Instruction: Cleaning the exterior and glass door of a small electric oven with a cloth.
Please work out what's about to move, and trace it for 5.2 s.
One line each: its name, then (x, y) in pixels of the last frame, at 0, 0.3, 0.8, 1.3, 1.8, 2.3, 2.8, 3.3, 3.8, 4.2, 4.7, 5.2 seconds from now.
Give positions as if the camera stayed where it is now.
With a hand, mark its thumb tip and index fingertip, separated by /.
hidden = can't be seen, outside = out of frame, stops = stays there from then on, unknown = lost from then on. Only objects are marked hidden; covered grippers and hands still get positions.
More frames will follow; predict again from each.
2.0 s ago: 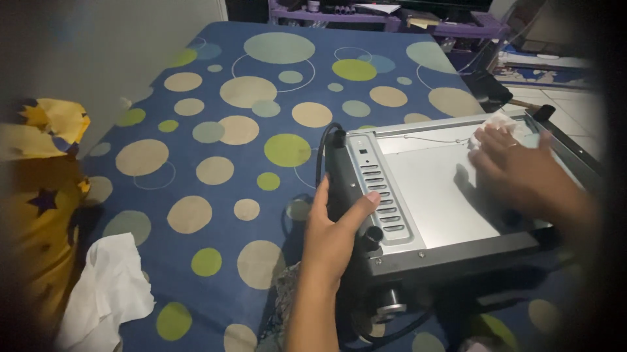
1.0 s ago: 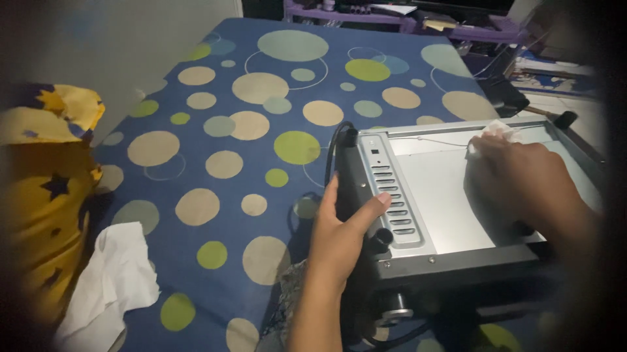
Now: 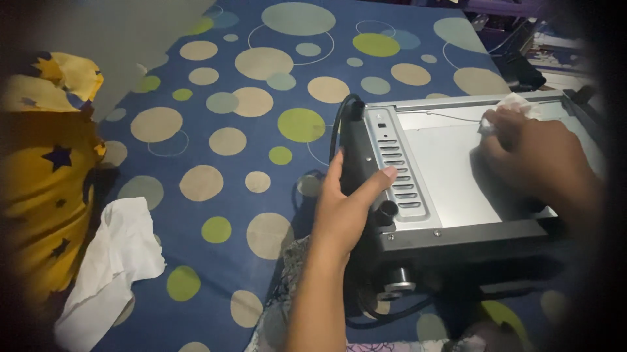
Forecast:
small crumpled white wipe: (509, 108) (511, 108) (510, 107) (503, 108) (485, 105) (485, 101) (482, 109) (466, 114) (467, 116) (484, 116) (515, 112) (502, 111)
left hand: (392, 174)/(350, 149) (392, 175)/(352, 148) (393, 175)/(348, 150) (391, 174)/(354, 147) (388, 174)/(349, 150) (389, 174)/(352, 147) (388, 172)/(360, 148) (386, 180)/(360, 157) (389, 178)/(359, 154) (387, 179)/(352, 162) (388, 177)/(360, 153) (389, 173)/(350, 155)
right hand: (494, 144)/(499, 120) (494, 143)/(501, 120) (487, 140)/(499, 117) (515, 132)/(501, 118) (484, 135)/(473, 118) (469, 134)/(468, 110) (468, 142)/(464, 118) (465, 141)/(460, 122) (466, 144)/(451, 124) (473, 135)/(466, 128) (478, 131)/(491, 123) (470, 135)/(482, 125)

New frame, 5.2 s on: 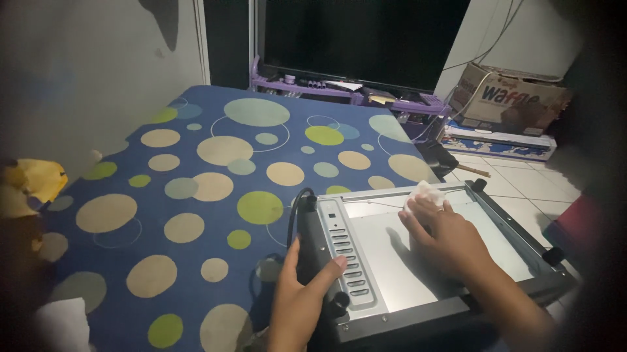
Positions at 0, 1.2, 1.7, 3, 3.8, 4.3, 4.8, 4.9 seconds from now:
small crumpled white wipe: (424, 196) (399, 199) (388, 200) (383, 198) (369, 203) (361, 202) (360, 203) (369, 204)
right hand: (404, 216)/(412, 205) (377, 230)/(382, 202) (379, 226)/(380, 209) (373, 233)/(377, 204) (366, 243)/(357, 208) (371, 241)/(347, 210) (374, 241)/(347, 210) (377, 243)/(353, 214)

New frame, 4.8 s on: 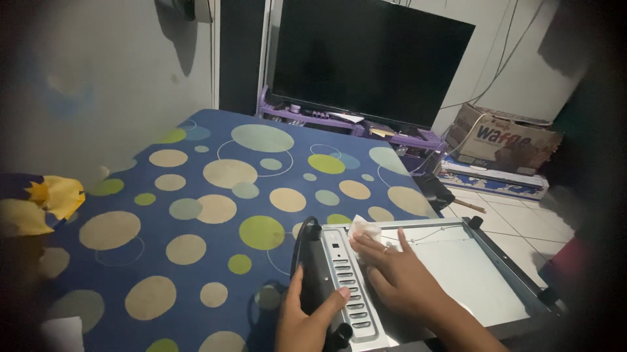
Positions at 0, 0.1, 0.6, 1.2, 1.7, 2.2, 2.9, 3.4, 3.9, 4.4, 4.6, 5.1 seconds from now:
small crumpled white wipe: (362, 231) (371, 232) (389, 231) (392, 231) (391, 232) (363, 228) (368, 225) (361, 228) (366, 229) (363, 238) (362, 230) (362, 239)
right hand: (376, 270)/(349, 237) (378, 271)/(355, 241) (383, 261)/(378, 240) (381, 259)/(376, 239) (384, 258)/(382, 244) (377, 270)/(352, 237) (377, 265)/(358, 234) (368, 264)/(351, 239) (367, 257)/(357, 234) (376, 265)/(361, 239) (371, 263)/(355, 233) (373, 262)/(358, 246)

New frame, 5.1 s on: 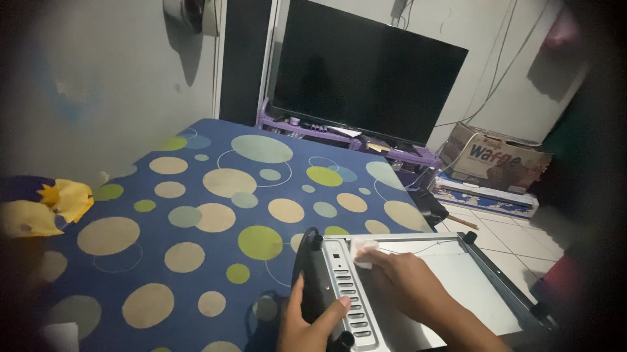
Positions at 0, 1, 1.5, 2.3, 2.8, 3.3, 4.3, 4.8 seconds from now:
small crumpled white wipe: (363, 250) (367, 255) (367, 255) (363, 246) (374, 241) (367, 256) stops
left hand: (344, 300)/(312, 275) (347, 297)/(309, 270) (346, 295)/(305, 269) (348, 298)/(302, 272) (348, 297)/(300, 274) (346, 300)/(299, 275) (346, 300)/(302, 271) (347, 300)/(304, 269)
right hand: (374, 273)/(359, 257) (371, 291)/(356, 258) (377, 302)/(357, 266) (383, 294)/(355, 252) (372, 311)/(365, 249) (389, 320)/(359, 268) (374, 295)/(360, 267) (379, 294)/(362, 272)

